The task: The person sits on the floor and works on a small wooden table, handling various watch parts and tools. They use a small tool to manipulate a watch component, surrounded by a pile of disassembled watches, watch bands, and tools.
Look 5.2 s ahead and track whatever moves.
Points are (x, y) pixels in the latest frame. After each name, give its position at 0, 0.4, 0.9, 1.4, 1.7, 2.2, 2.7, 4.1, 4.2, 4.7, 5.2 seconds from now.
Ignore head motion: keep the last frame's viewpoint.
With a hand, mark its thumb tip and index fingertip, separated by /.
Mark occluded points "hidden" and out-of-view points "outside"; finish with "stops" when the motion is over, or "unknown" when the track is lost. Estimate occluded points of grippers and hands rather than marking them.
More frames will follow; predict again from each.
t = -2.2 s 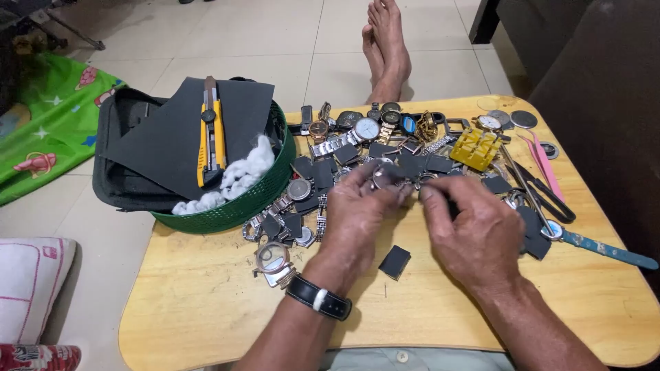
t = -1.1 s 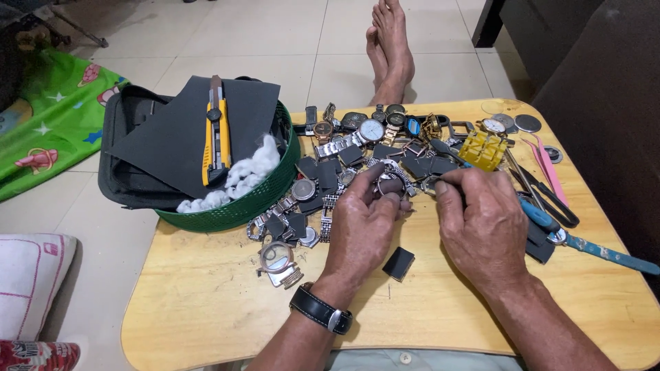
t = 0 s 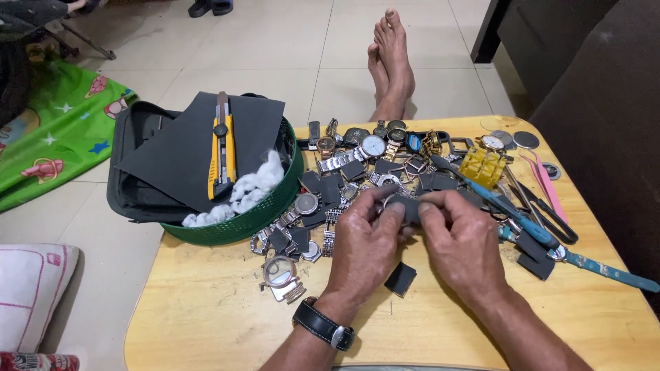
silver metal watch case: (398, 209) (412, 216) (409, 213) (415, 221) (419, 223) (417, 217) stops
small dark sandpaper piece: (408, 209) (420, 207) (421, 203) (423, 202) (424, 203) (426, 211) stops
left hand: (391, 210)/(393, 186) (392, 208)/(404, 195) (399, 212)/(403, 200) (401, 217)/(407, 211) (407, 219)/(410, 211) (399, 215)/(409, 205) (407, 219)/(414, 205) (402, 215)/(406, 208) (400, 216)/(405, 207) (404, 212)/(412, 207) (409, 215)/(416, 210)
right hand: (427, 207)/(418, 205) (427, 203)/(422, 186) (424, 208)/(420, 188) (422, 197)/(419, 185) (419, 199)/(417, 188) (427, 196)/(429, 185) (432, 190)/(423, 181) (424, 191)/(428, 187) (421, 194)/(425, 187) (428, 189)/(427, 185) (429, 193)/(427, 186)

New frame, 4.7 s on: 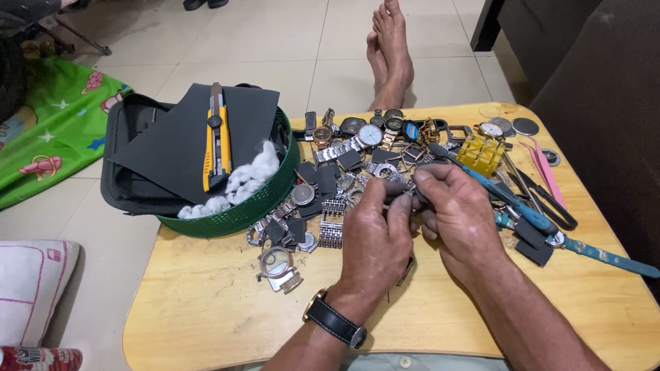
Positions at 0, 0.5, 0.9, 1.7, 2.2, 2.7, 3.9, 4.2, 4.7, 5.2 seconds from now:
left hand: (399, 196)/(406, 191) (404, 199)/(411, 194) (405, 197)/(409, 192) (399, 195)/(403, 190) (395, 196)/(400, 187) (407, 200)/(407, 194) (406, 202)/(407, 196) (408, 203)/(409, 197) (413, 207)/(416, 203) (408, 203)/(409, 200)
right hand: (423, 173)/(422, 169) (424, 177)/(422, 170) (425, 174)/(425, 166) (426, 176)/(428, 166) (429, 177)/(430, 164) (420, 169)/(420, 178) (421, 187)/(418, 164) (420, 181)/(414, 171) (426, 179)/(425, 171) (426, 186)/(435, 170)

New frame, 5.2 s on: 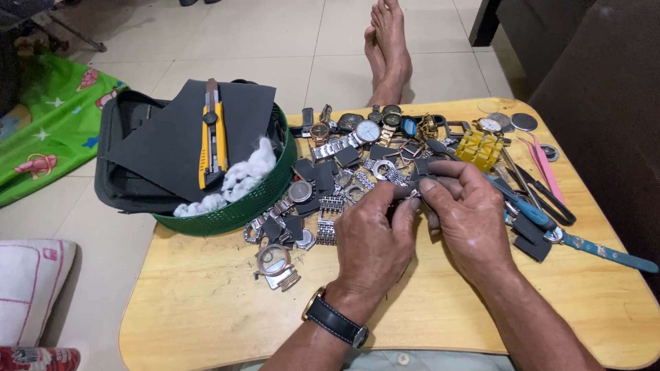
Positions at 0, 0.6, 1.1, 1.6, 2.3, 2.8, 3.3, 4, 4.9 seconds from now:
silver metal watch case: (411, 196) (401, 193) (415, 202) (412, 203) (398, 194) (414, 200) (413, 203) (409, 201) (408, 197)
small dark sandpaper piece: (423, 190) (432, 183) (431, 199) (427, 202) (420, 211) (422, 190) (426, 198) stops
left hand: (406, 200)/(408, 197) (390, 186)/(392, 187) (404, 192)/(409, 196) (400, 194)/(405, 196) (386, 190)/(390, 176) (406, 199)/(412, 202) (398, 196)/(403, 197) (393, 192)/(394, 186) (388, 189)/(392, 191)
right hand: (425, 182)/(433, 167) (447, 172)/(441, 159) (433, 180)/(424, 169) (423, 183)/(421, 170) (411, 189)/(411, 168) (422, 173)/(423, 166) (416, 176)/(412, 171) (420, 178)/(407, 169) (420, 181)/(415, 165)

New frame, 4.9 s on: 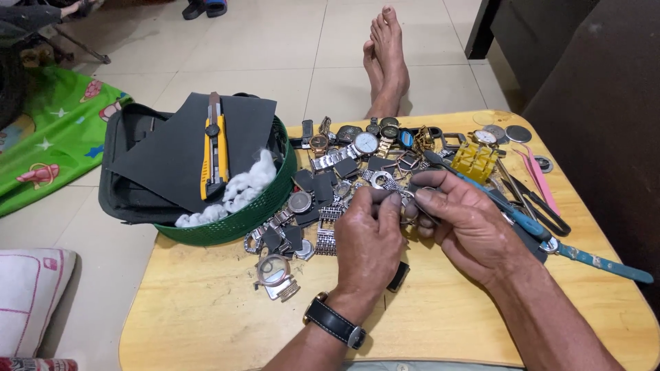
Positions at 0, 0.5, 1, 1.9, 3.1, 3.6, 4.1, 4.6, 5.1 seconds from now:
silver metal watch case: (406, 206) (409, 199) (411, 204) (399, 196) (404, 202) (403, 202) (393, 196) (394, 195) (401, 199)
small dark sandpaper piece: (423, 205) (424, 199) (422, 196) (411, 200) (416, 203) (412, 196) (413, 205) (411, 199) (411, 194)
left hand: (387, 198)/(391, 199) (404, 192)/(402, 195) (399, 205)/(418, 203) (387, 199)/(407, 200) (394, 204)/(412, 204) (397, 203)/(415, 205) (380, 198)/(400, 200) (384, 198)/(403, 197) (391, 200)/(408, 195)
right hand: (419, 190)/(413, 174) (431, 182)/(430, 171) (425, 182)/(431, 171) (416, 182)/(418, 175) (414, 182)/(413, 176) (411, 184)/(412, 176) (410, 186)/(407, 176) (411, 188)/(416, 178) (413, 176)/(413, 163)

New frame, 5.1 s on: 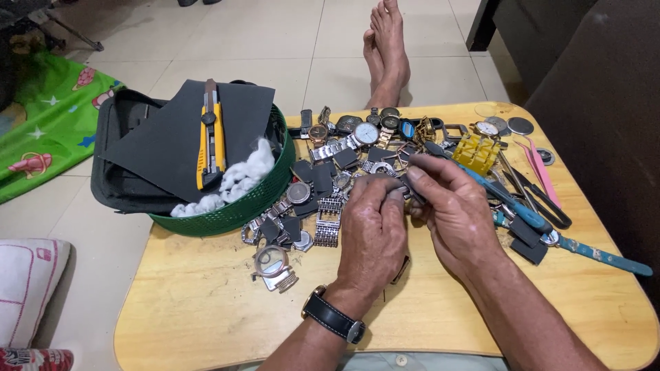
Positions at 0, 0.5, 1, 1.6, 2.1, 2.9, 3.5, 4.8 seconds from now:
left hand: (390, 192)/(407, 187) (389, 193)/(405, 188) (388, 194)/(404, 189) (388, 195)/(405, 194) (388, 195)/(404, 194) (400, 193)/(416, 201) (396, 192)/(415, 194) (391, 194)/(411, 201)
right hand: (412, 168)/(412, 154) (417, 162)/(416, 159) (421, 164)/(420, 158) (424, 169)/(424, 167) (418, 170)/(419, 167) (419, 166)/(415, 168) (418, 171)/(416, 168) (417, 177)/(420, 173)

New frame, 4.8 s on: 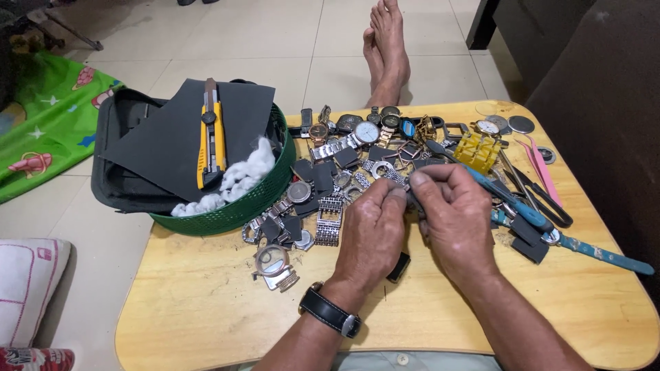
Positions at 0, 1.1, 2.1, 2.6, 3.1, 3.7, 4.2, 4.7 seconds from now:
small dark sandpaper piece: (414, 196) (417, 186) (420, 175) (417, 184) (413, 186) (410, 187) (406, 193) (427, 175)
left hand: (392, 194)/(412, 201) (389, 192)/(406, 204) (392, 194)/(412, 191) (392, 193)/(411, 200) (387, 197)/(404, 194) (394, 199)/(410, 197) (389, 196)/(407, 195) (386, 194)/(406, 188)
right hand: (418, 177)/(421, 173) (426, 168)/(426, 169) (433, 158)/(429, 156) (430, 164)/(429, 162) (419, 170)/(418, 166) (414, 165)/(420, 158) (409, 175)/(415, 168) (442, 155)/(445, 155)

